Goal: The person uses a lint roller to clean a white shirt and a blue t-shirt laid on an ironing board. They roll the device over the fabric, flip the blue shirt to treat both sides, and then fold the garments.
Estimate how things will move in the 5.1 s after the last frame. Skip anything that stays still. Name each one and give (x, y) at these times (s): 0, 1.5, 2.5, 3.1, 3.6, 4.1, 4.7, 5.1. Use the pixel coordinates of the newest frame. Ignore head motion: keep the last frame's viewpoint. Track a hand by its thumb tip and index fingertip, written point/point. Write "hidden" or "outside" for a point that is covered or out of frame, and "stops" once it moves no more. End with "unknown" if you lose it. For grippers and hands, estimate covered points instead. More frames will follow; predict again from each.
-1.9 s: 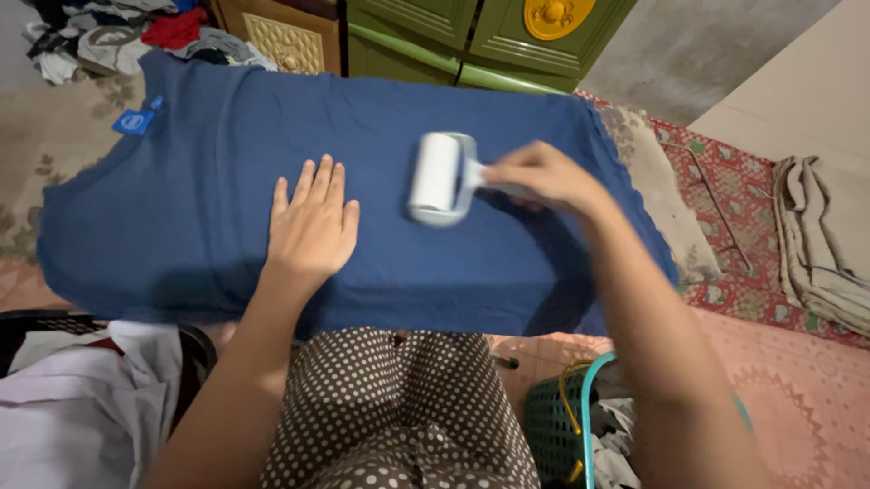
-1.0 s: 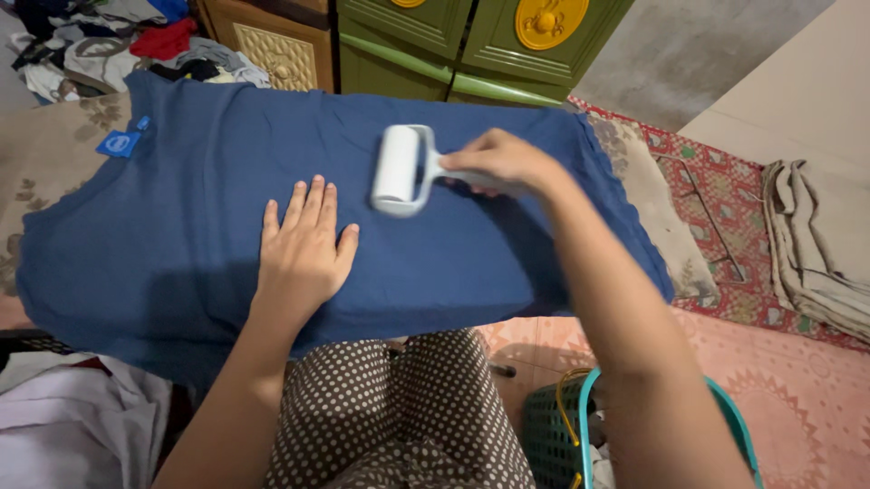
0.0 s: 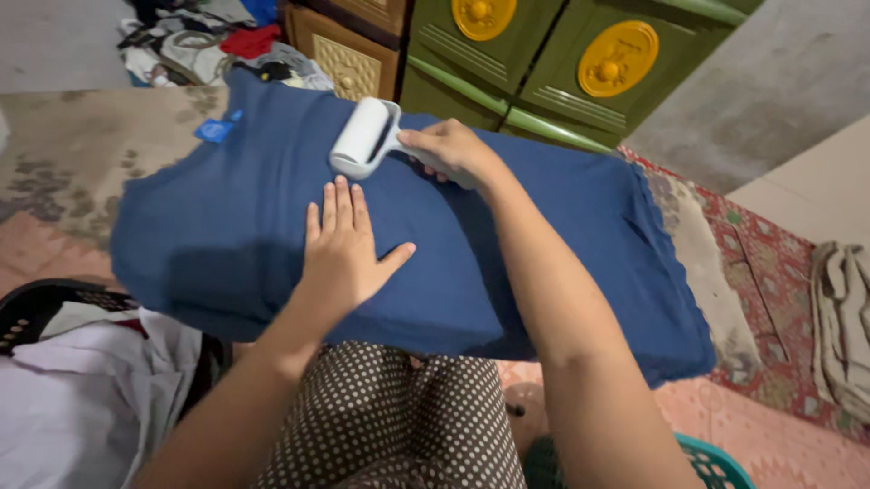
white lint roller: (383, 141) (595, 196) (708, 273) (414, 170) (633, 249) (575, 208) (633, 243) (324, 133)
blue t-shirt with yellow logo: (408, 231) (395, 229) (411, 261) stops
left hand: (403, 241)/(344, 180) (248, 119)/(195, 125) (206, 225)/(117, 177) (331, 223)/(300, 171) (391, 240)/(353, 187) (455, 284)/(433, 228) (373, 242)/(340, 187) (235, 175)/(160, 134)
right hand: (409, 140)/(421, 163) (613, 211)/(616, 219) (729, 303)/(728, 321) (436, 168)/(443, 184) (657, 249)/(664, 269) (598, 211)/(602, 233) (662, 249)/(653, 259) (345, 130)/(364, 153)

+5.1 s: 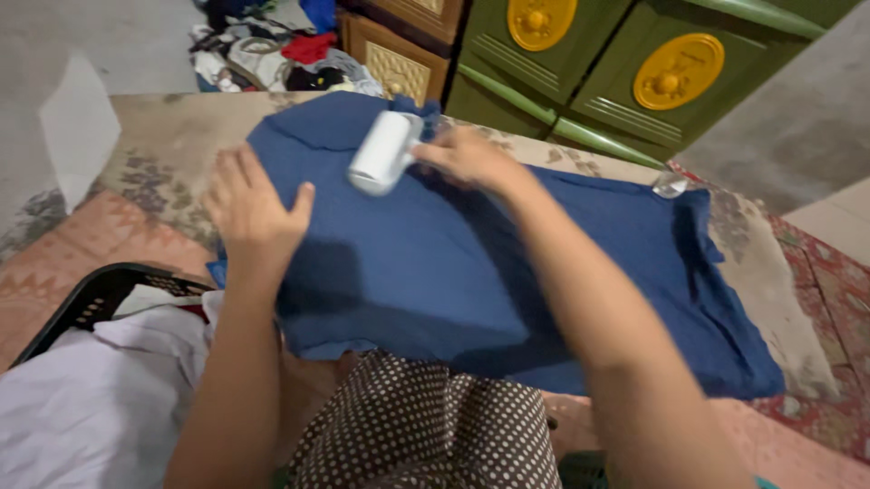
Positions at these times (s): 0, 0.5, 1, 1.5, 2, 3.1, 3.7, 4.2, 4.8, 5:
white lint roller: (400, 155) (443, 174) (296, 199) (715, 191) (763, 265) (811, 331) stops
blue t-shirt with yellow logo: (476, 265) (455, 251) (469, 264) (487, 267) (520, 258) (482, 277) (464, 281) (486, 251) (459, 268) (467, 263)
left hand: (311, 191)/(250, 151) (252, 163)/(231, 161) (250, 164)/(228, 159) (349, 212)/(335, 181) (459, 73)/(446, 50) (572, 227)/(561, 215) (507, 211)/(503, 206) (435, 167)/(390, 147) (476, 195)/(452, 186) (419, 223)/(424, 190)
right hand: (415, 151)/(430, 173) (469, 174)/(485, 198) (327, 193)/(350, 214) (756, 212)/(727, 226) (727, 292)/(751, 291) (671, 136)/(660, 152) (577, 208)/(599, 186) (744, 239)/(747, 219) (531, 206)/(517, 192) (569, 207)/(544, 190)

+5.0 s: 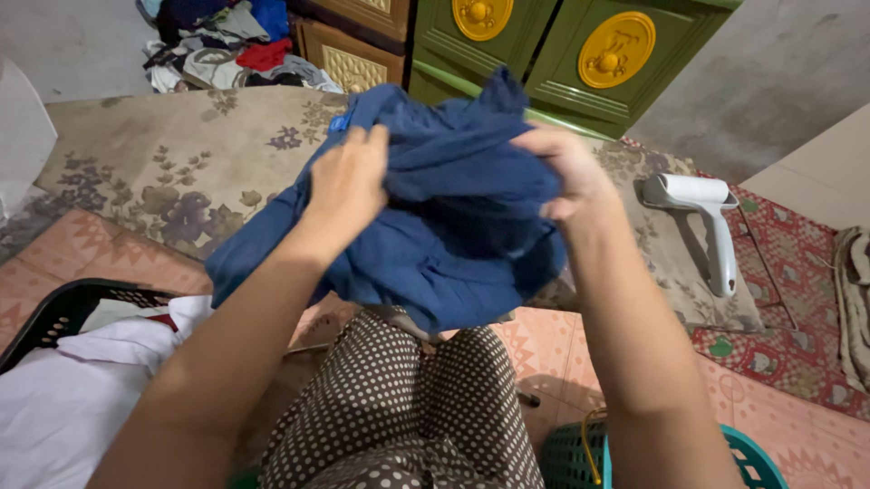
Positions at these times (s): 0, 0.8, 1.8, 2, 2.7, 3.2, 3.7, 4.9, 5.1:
blue t-shirt with yellow logo: (421, 211) (457, 182) (460, 187) (476, 140) (473, 168) (477, 188) (479, 193) (490, 198) (525, 187)
left hand: (372, 180)/(374, 146) (367, 118)/(383, 86) (418, 29)/(447, 29) (320, 11)/(339, 19) (479, 28)/(499, 49) (477, 143)/(489, 130) (451, 110)/(481, 126) (466, 189)/(483, 161) (461, 176)/(472, 146)
right hand: (515, 145)/(490, 132) (621, 75)/(599, 78) (474, 190)/(469, 161) (656, 62)/(638, 49) (518, 112)/(520, 109) (565, 119)/(554, 127) (544, 135)/(546, 144) (595, 153)/(590, 160) (734, 140)/(706, 140)

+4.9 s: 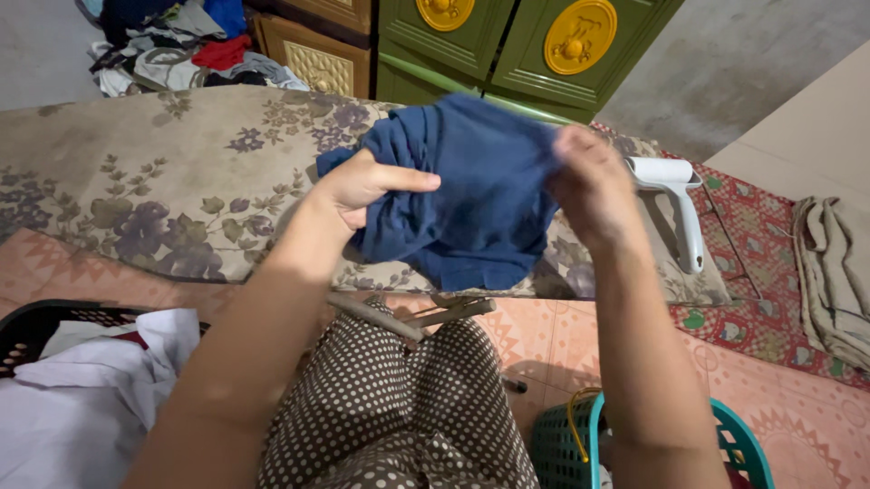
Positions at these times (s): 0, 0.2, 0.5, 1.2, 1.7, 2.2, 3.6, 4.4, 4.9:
blue t-shirt with yellow logo: (455, 190) (490, 178) (467, 198) (462, 198) (493, 163) (520, 168) (476, 187) (447, 172) (458, 172)
left hand: (430, 183)/(446, 155) (425, 170)/(435, 140) (440, 153)/(447, 112) (441, 201)/(424, 163) (387, 44)/(414, 46) (372, 164)/(364, 132) (405, 141)/(447, 143) (374, 126)/(415, 118) (406, 164)/(418, 124)
right hand: (553, 141)/(548, 148) (683, 123)/(658, 123) (647, 141)/(686, 133) (550, 191)/(550, 172) (575, 50)/(581, 36) (662, 114)/(661, 129) (508, 126)/(517, 128) (448, 212)/(461, 175) (504, 115)/(481, 116)

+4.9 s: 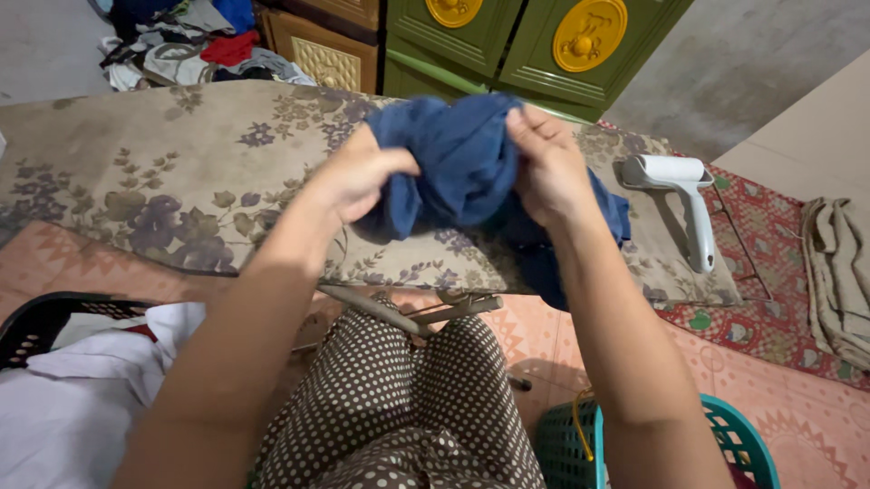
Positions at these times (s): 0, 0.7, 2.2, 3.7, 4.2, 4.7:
blue t-shirt with yellow logo: (469, 170) (446, 150) (374, 159) (405, 62) (467, 33) (470, 58)
left hand: (417, 161)/(430, 121) (374, 119)/(394, 99) (209, 111)/(165, 100) outside unknown
right hand: (518, 113)/(494, 113) (499, 189)/(512, 117) (618, 139)/(613, 136) (621, 86)/(632, 30) (704, 16)/(712, 6) (676, 49)/(683, 33)

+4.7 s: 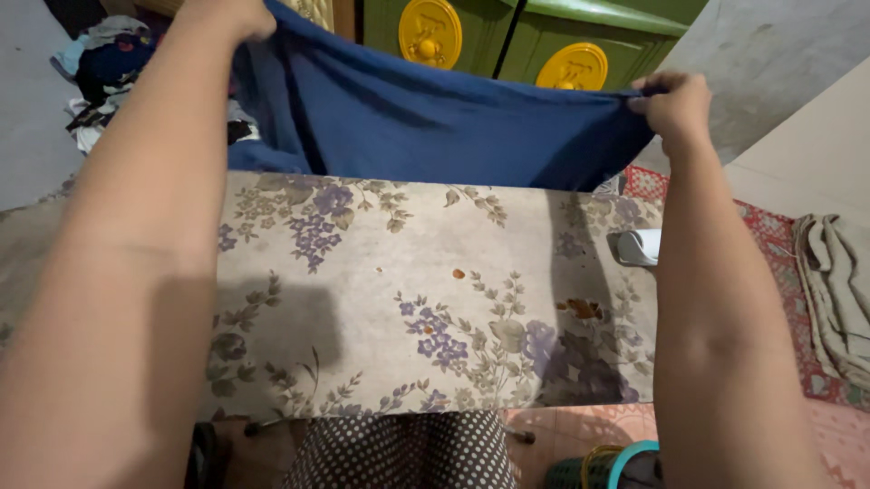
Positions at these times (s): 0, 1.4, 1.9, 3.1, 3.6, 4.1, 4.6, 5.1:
white lint roller: (642, 249) (642, 249) (530, 284) (531, 342) (589, 352) (556, 306) (152, 292) (305, 225)
blue t-shirt with yellow logo: (428, 129) (362, 337) (356, 344) (337, 379) (337, 379) (337, 379) (389, 296) (321, 315)
left hand: (260, 21)/(253, 6) outside outside/(201, 459) (428, 370)/(414, 316) (431, 403)/(408, 334) (365, 349)/(337, 293) (90, 255)/(81, 261) (91, 290)/(59, 280)
right hand: (635, 102)/(640, 87) (695, 361)/(706, 343) (570, 298)/(563, 281) (565, 339)/(559, 339) (634, 351)/(623, 352) (606, 297)/(591, 296) (190, 273)/(201, 277) (324, 209)/(328, 214)

